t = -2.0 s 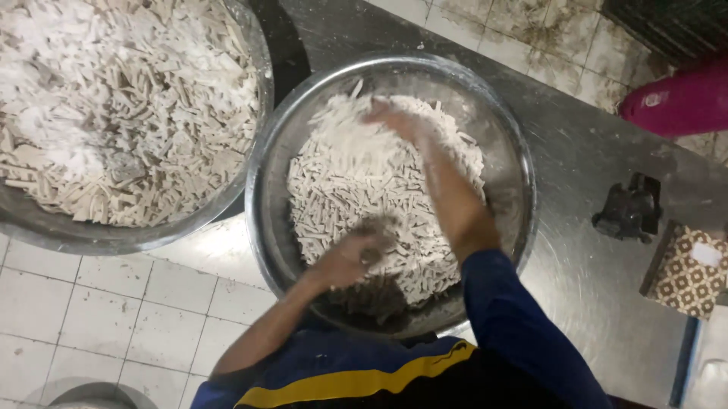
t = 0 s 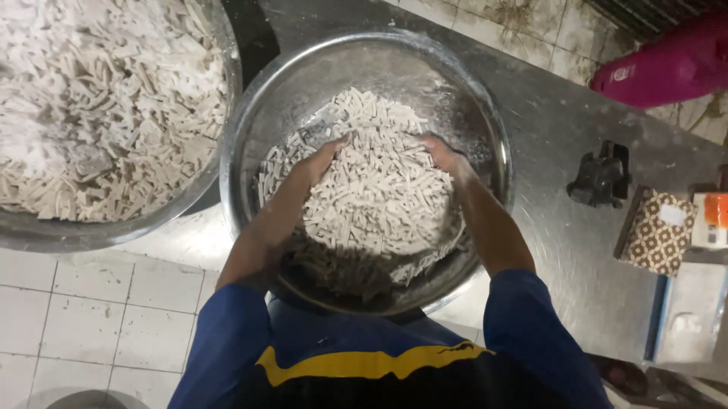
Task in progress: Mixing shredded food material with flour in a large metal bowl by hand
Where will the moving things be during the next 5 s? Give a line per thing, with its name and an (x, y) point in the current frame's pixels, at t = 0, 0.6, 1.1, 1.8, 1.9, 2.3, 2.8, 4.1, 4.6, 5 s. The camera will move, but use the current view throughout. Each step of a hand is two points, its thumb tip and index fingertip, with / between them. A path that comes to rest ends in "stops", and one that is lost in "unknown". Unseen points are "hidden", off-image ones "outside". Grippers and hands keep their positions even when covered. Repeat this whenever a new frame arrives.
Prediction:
pile of flour-coated food strips: (370, 193) (373, 181) (365, 188) (369, 188) (370, 193) (367, 181) (367, 183) (372, 172) (373, 170) (361, 177)
left hand: (347, 133)/(345, 149) (369, 133)/(344, 128) (321, 140)/(309, 126) (349, 137)/(347, 113) (342, 152)/(344, 117) (372, 197)/(364, 168) (369, 188)/(362, 168) (366, 184)/(359, 166) (373, 181)/(369, 163) (373, 183)/(349, 153)
right hand: (419, 130)/(417, 129) (407, 145)/(410, 132) (453, 171)/(434, 161) (385, 161)/(379, 152) (380, 187)/(371, 170) (562, 196)/(554, 205) (609, 162)/(616, 161) (591, 190)/(648, 172) (590, 192)/(600, 178) (551, 117)/(552, 116)

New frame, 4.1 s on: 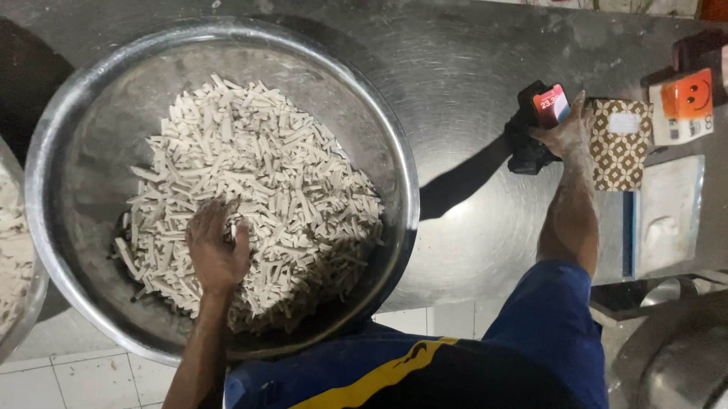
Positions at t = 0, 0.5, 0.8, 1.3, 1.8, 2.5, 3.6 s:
pile of flour-coated food strips: (253, 204) (246, 208) (243, 213) (248, 219) (278, 200) (246, 209) (264, 221)
left hand: (248, 221)/(236, 203) (250, 219)/(240, 200) (260, 215)/(220, 191) (187, 186)/(187, 185) (184, 128)/(185, 110) (280, 252)/(272, 208) (228, 158)/(212, 154)
right hand: (526, 131)/(585, 91) (527, 131)/(537, 111) (432, 79)/(430, 79) (221, 184)/(236, 154) (343, 104)/(337, 114) (262, 107)/(265, 87) (272, 137)/(293, 130)

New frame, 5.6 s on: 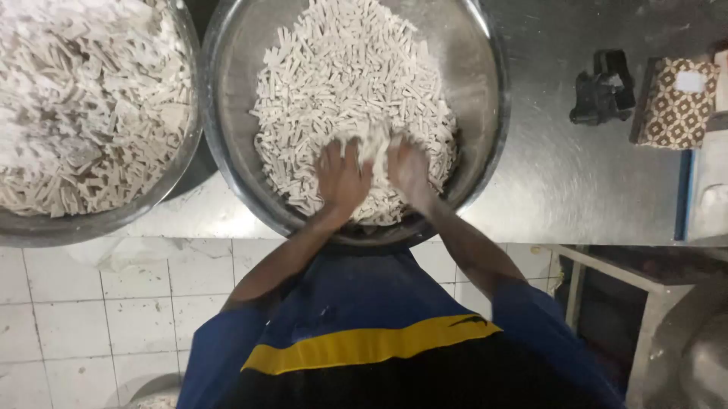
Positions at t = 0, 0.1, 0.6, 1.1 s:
left hand: (372, 158)/(355, 134) (370, 128)/(361, 114) (331, 129)/(306, 100) (285, 127)/(275, 106)
right hand: (390, 153)/(396, 146) (390, 121)/(395, 115) (333, 192)/(342, 148) (381, 73)/(405, 56)

